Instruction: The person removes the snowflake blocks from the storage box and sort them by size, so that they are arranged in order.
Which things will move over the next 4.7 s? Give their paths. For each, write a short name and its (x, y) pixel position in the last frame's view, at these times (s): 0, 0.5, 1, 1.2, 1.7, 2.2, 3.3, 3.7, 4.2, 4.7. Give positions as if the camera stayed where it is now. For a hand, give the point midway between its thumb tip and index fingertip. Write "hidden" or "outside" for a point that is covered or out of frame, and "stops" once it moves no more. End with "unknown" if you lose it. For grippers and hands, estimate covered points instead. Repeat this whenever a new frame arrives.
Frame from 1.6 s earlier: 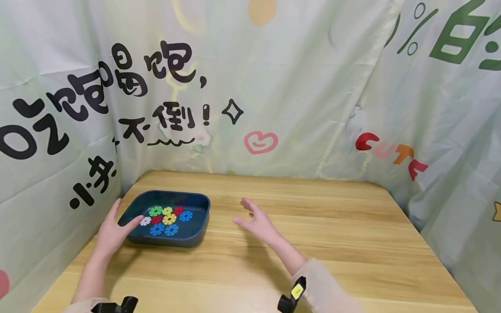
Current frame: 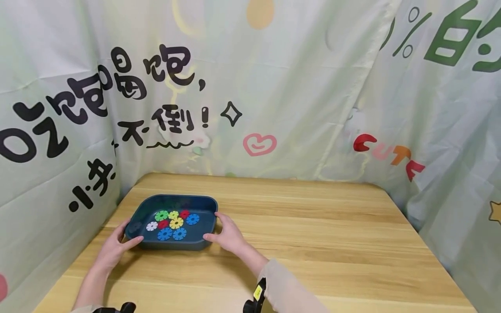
dark blue storage box: (171, 222) (185, 222) (203, 221) (211, 222) (232, 225) (251, 230) (261, 240) (255, 244) (248, 245) (249, 245)
large blue snowflake block: (192, 219) (205, 219) (221, 219) (228, 219) (246, 222) (263, 227) (270, 236) (265, 239) (260, 240) (260, 239)
large blue snowflake block: (164, 234) (178, 234) (195, 232) (203, 232) (222, 234) (239, 240) (246, 252) (241, 256) (235, 258) (235, 258)
large yellow snowflake block: (176, 223) (189, 223) (205, 222) (213, 222) (231, 225) (248, 230) (254, 239) (249, 243) (243, 245) (243, 244)
large green snowflake block: (161, 216) (174, 215) (190, 214) (197, 214) (215, 215) (230, 220) (236, 230) (230, 234) (225, 235) (225, 235)
left hand: (137, 228) (154, 227) (172, 226) (181, 225) (201, 227) (218, 233) (223, 245) (216, 248) (209, 247) (210, 242)
right hand: (213, 224) (228, 225) (245, 226) (253, 227) (275, 230) (295, 236) (306, 247) (301, 250) (296, 252) (296, 230)

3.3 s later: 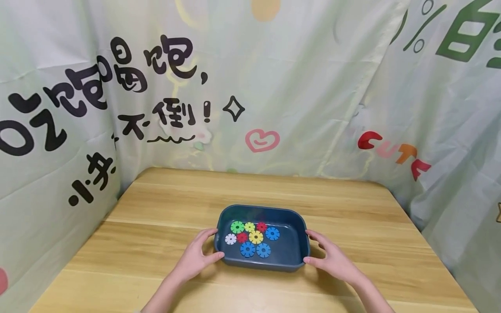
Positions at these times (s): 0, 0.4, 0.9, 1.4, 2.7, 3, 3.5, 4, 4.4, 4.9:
dark blue storage box: (262, 237) (256, 241) (250, 243) stops
large blue snowflake block: (272, 234) (267, 237) (262, 238) (262, 237) (261, 237) (261, 238) (261, 240) (266, 226) (290, 220) (311, 240)
large blue snowflake block: (247, 250) (242, 254) (236, 255) stops
large yellow snowflake block: (256, 237) (251, 241) (244, 242) stops
large green snowflake block: (237, 227) (232, 231) (226, 232) stops
left hand: (224, 242) (218, 245) (210, 244) (212, 239) unknown
right hand: (308, 245) (303, 249) (298, 250) (298, 228) (263, 235) (263, 238) (263, 240) (270, 223) (295, 217) (315, 237)

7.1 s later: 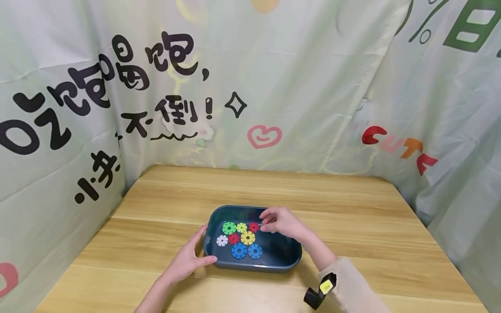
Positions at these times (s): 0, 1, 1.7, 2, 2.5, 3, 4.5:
large blue snowflake block: (240, 251) (239, 250) (239, 251) (240, 252) (244, 245) (264, 226) (326, 247)
right hand: (265, 225) (241, 250) (242, 253) (244, 253) (250, 242) (271, 224) (335, 247)

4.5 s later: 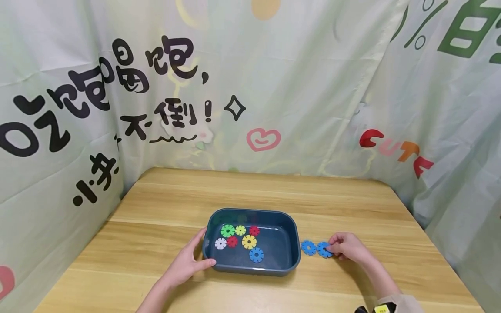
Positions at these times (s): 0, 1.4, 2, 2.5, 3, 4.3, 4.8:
large yellow snowflake block: (249, 242) (249, 242) (249, 242) (249, 242) (249, 242) (252, 239) (273, 221)
right hand: (334, 249) (323, 227) (283, 219) (254, 228) (251, 240) (255, 237) (278, 218)

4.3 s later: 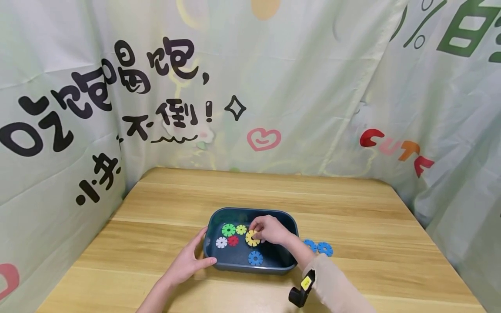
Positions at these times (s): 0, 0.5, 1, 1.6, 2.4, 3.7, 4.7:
large yellow snowflake block: (253, 238) (273, 219) (307, 220) (339, 241) (341, 250) stops
right hand: (256, 236) (278, 217) (314, 217) (345, 240) (349, 249) (307, 212) (235, 222)

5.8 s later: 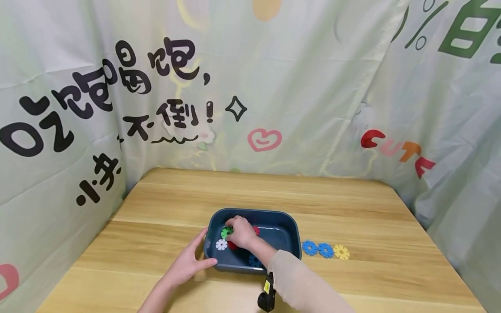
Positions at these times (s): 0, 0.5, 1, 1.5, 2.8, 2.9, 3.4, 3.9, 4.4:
large green snowflake block: (228, 233) (228, 233) (230, 229) (252, 217) (353, 243) (358, 248) (358, 251) stops
right hand: (228, 233) (228, 234) (232, 228) (254, 215) (358, 241) (363, 246) (366, 250) (365, 250) (365, 241)

